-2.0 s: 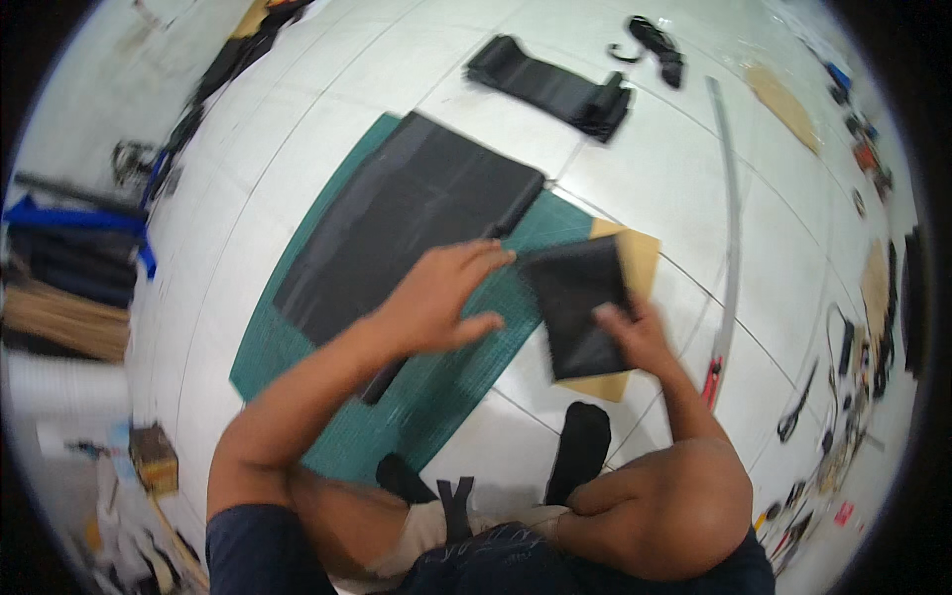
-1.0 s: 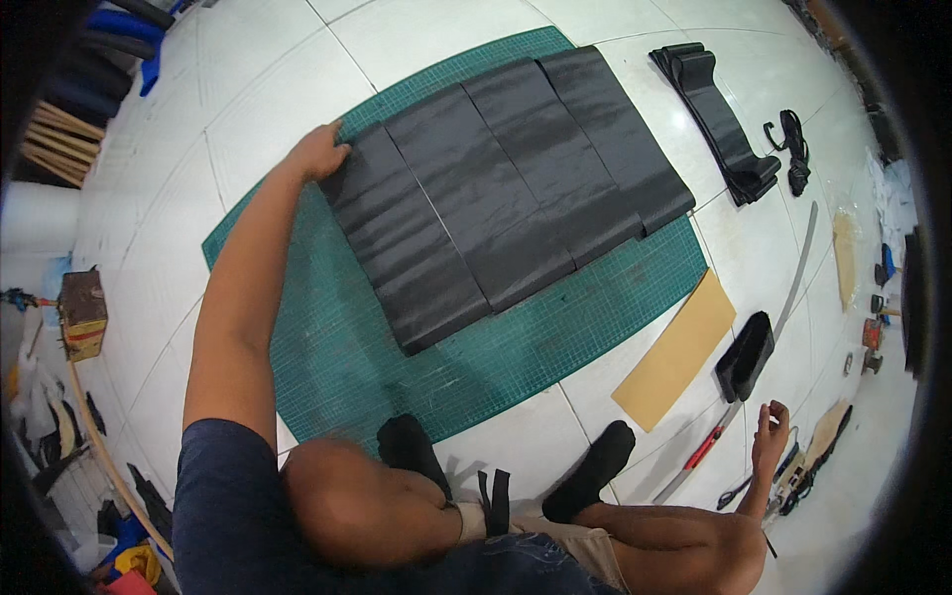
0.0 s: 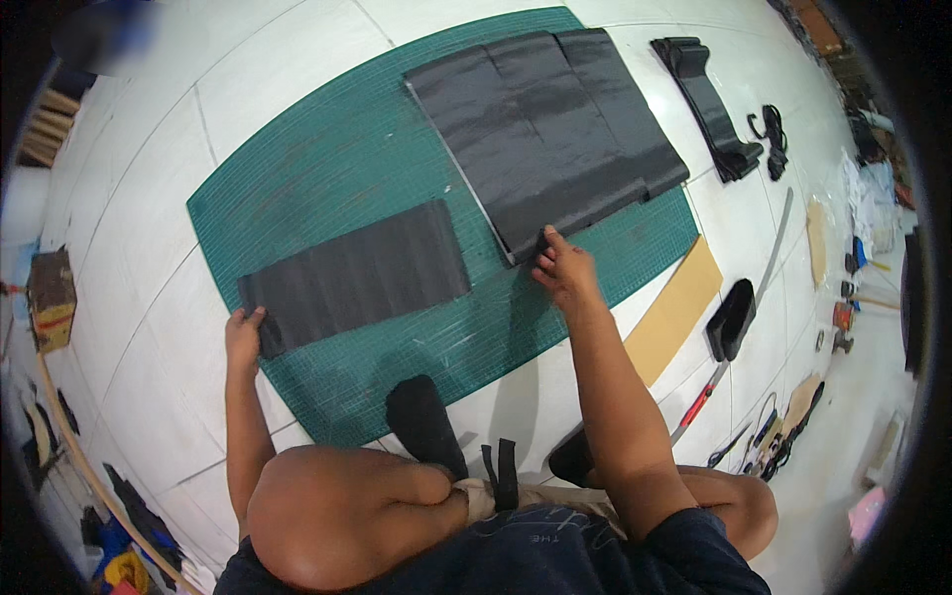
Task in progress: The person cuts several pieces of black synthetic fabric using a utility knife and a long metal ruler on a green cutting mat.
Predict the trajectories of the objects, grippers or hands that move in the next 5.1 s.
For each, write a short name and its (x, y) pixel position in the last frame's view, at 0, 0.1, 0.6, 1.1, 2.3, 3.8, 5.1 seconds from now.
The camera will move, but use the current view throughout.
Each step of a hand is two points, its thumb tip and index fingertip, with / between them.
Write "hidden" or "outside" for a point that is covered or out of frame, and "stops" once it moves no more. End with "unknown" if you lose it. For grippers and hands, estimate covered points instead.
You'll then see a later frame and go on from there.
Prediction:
black fabric strip: (491, 152) (489, 149) (489, 147) (525, 107) (348, 285) (344, 283) hidden
black fabric strip: (565, 122) (565, 122) (565, 122) (565, 122) (565, 122) (567, 115) (356, 277)
left hand: (259, 307)/(259, 305) (263, 317)/(263, 313) (259, 317)/(251, 313) (302, 222)/(288, 210) (263, 313)/(245, 307) (225, 313)/(210, 312) (261, 306)/(246, 303)
right hand: (545, 227)/(546, 243) (543, 223)/(547, 240) (544, 212)/(547, 211) (545, 78)/(541, 69) (429, 256)/(451, 230) (626, 140)/(631, 138) (427, 252)/(453, 221)

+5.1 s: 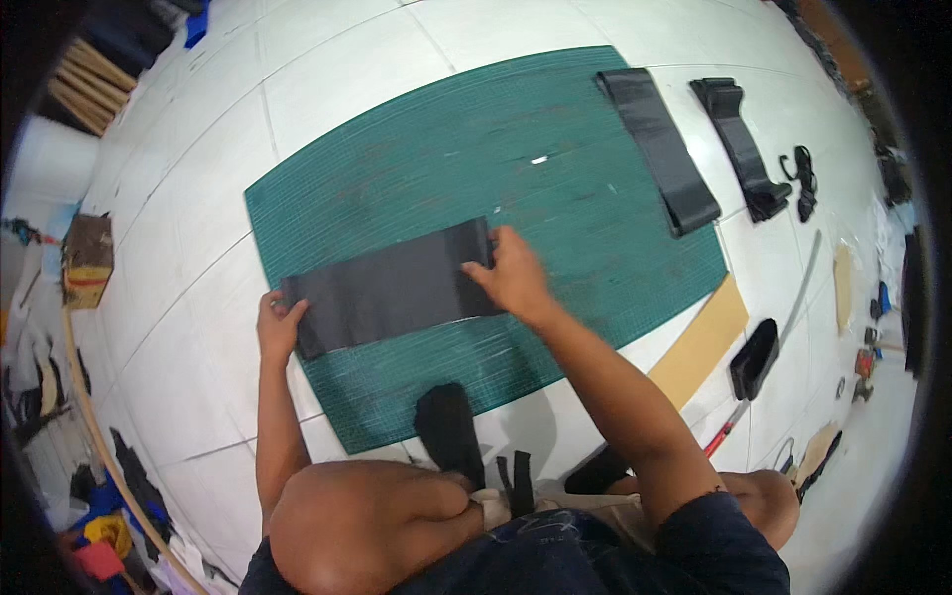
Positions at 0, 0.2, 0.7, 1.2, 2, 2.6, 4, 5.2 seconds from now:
black fabric strip: (391, 289) (378, 295) (375, 298) (373, 297) hidden hidden hidden hidden
black fabric strip: (659, 147) (659, 147) (649, 141) (660, 126) (313, 305) (361, 304) (394, 290) (439, 250)
left hand: (296, 305)/(282, 300) (288, 306)/(262, 300) (287, 307)/(267, 304) (260, 310)/(245, 307) (236, 323)/(262, 319) (301, 321)/(269, 309) (293, 318)/(285, 311) (312, 300)/(295, 283)
right hand: (462, 269)/(488, 242) (541, 219)/(568, 215) (682, 197)/(683, 212) (701, 127)/(705, 128) (443, 254)/(440, 236) (463, 270)/(474, 251) (442, 281)/(477, 259) (508, 259)/(526, 232)

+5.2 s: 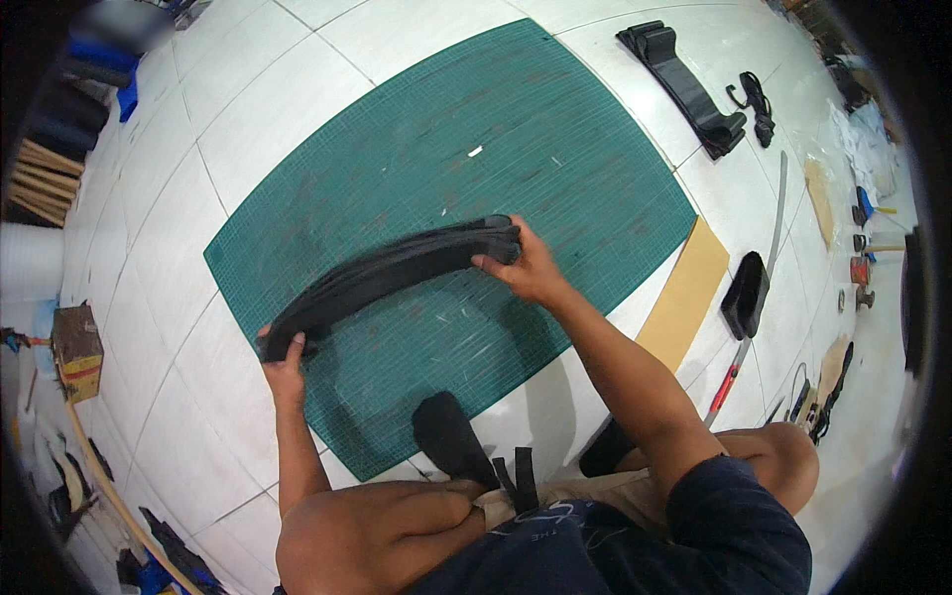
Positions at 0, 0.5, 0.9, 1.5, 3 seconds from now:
black fabric strip: (384, 272) (381, 277) (395, 243) (510, 265) (530, 256)
black scissors: (773, 412) (773, 412) (773, 412) (773, 412) (749, 432)
left hand: (298, 336)/(278, 323) (300, 335)/(283, 324) (301, 296)/(290, 287) (413, 295)/(402, 281) (556, 266)/(538, 204)
right hand: (476, 256)/(490, 225) (478, 261)/(489, 224) (496, 210)/(504, 180) (576, 240)/(595, 217) (735, 437)/(738, 447)

